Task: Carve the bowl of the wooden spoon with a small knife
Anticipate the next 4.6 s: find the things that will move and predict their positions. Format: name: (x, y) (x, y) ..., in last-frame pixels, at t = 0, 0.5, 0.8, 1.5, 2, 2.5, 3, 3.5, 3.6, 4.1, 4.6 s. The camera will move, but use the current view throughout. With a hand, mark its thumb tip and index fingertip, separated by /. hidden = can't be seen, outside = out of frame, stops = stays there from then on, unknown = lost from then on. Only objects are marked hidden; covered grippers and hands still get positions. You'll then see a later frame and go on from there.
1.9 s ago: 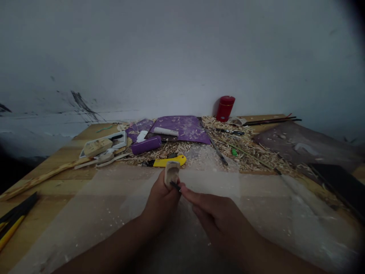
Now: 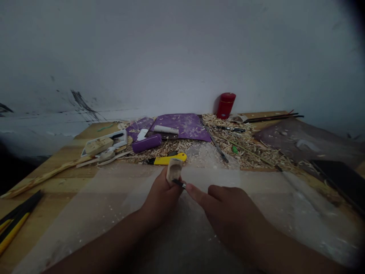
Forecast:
wooden spoon: (174, 173) (171, 171) (169, 169) (170, 168) (165, 165) (156, 164) (162, 165) (166, 168) (165, 167) (165, 168) (151, 159)
small wooden-handled carving knife: (184, 186) (180, 183) (178, 182) (208, 156) (219, 180) (212, 156) (205, 159) (197, 176) (196, 177) (195, 179) (199, 173)
left hand: (180, 184)/(178, 182) (179, 182)/(178, 177) (178, 179)/(176, 176) (177, 169)/(174, 175) (178, 171)/(172, 167) (169, 164)/(165, 163) (174, 170)/(169, 164) (182, 177)/(177, 173) (182, 175)/(177, 172) (181, 173)/(177, 174) (169, 163)/(165, 164)
right hand: (208, 205)/(186, 186) (200, 202)/(182, 185) (196, 201)/(180, 182) (217, 165)/(208, 157) (220, 196)/(216, 191) (197, 169)/(193, 165) (199, 160)/(197, 155) (212, 186)/(201, 174) (211, 187)/(201, 177) (210, 190)/(200, 177) (211, 183)/(202, 174)

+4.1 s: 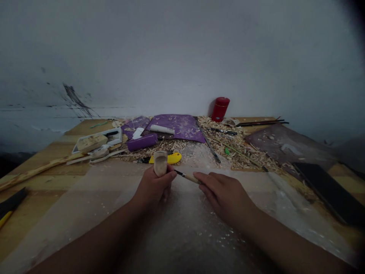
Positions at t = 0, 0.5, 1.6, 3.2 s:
wooden spoon: (161, 166) (147, 157) (166, 166) hidden
small wooden-handled carving knife: (189, 177) (193, 172) (187, 178) (181, 183)
left hand: (176, 171)/(172, 173) (165, 161)/(160, 163) (178, 174)/(175, 174) unknown
right hand: (203, 187)/(194, 176) (204, 181)/(196, 173) (204, 191)/(191, 177) (200, 198)/(184, 183)

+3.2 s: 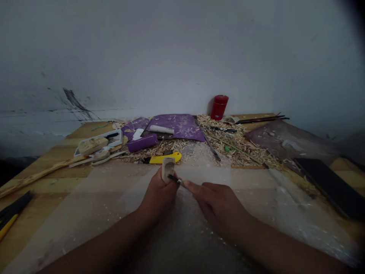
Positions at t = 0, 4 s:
right hand: (200, 197)/(183, 182) (194, 188)/(183, 182)

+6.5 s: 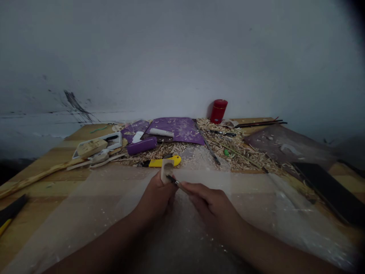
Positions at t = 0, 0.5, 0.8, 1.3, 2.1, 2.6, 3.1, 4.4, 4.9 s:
right hand: (193, 197)/(180, 184) (199, 198)/(184, 185) (200, 200)/(183, 186) (204, 196)/(188, 181) (201, 201)/(184, 187) (195, 205)/(178, 188) (193, 206)/(178, 188) (204, 204)/(185, 191) (198, 202)/(182, 190)

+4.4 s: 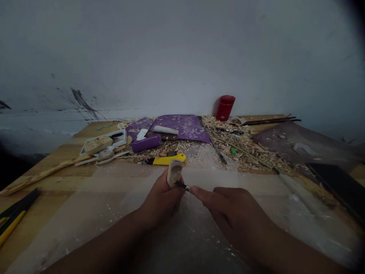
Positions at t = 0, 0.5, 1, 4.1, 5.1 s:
right hand: (210, 206)/(190, 191) (204, 203)/(187, 189) (209, 199)/(191, 189) (200, 204)/(185, 188) (210, 201)/(193, 185)

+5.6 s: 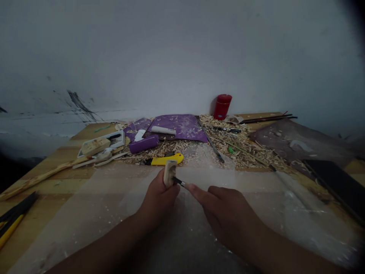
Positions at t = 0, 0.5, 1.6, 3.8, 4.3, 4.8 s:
right hand: (206, 202)/(188, 187) (205, 199)/(188, 187) (203, 191)/(189, 179) (206, 198)/(190, 187) (205, 197)/(189, 186) (196, 193)/(184, 186)

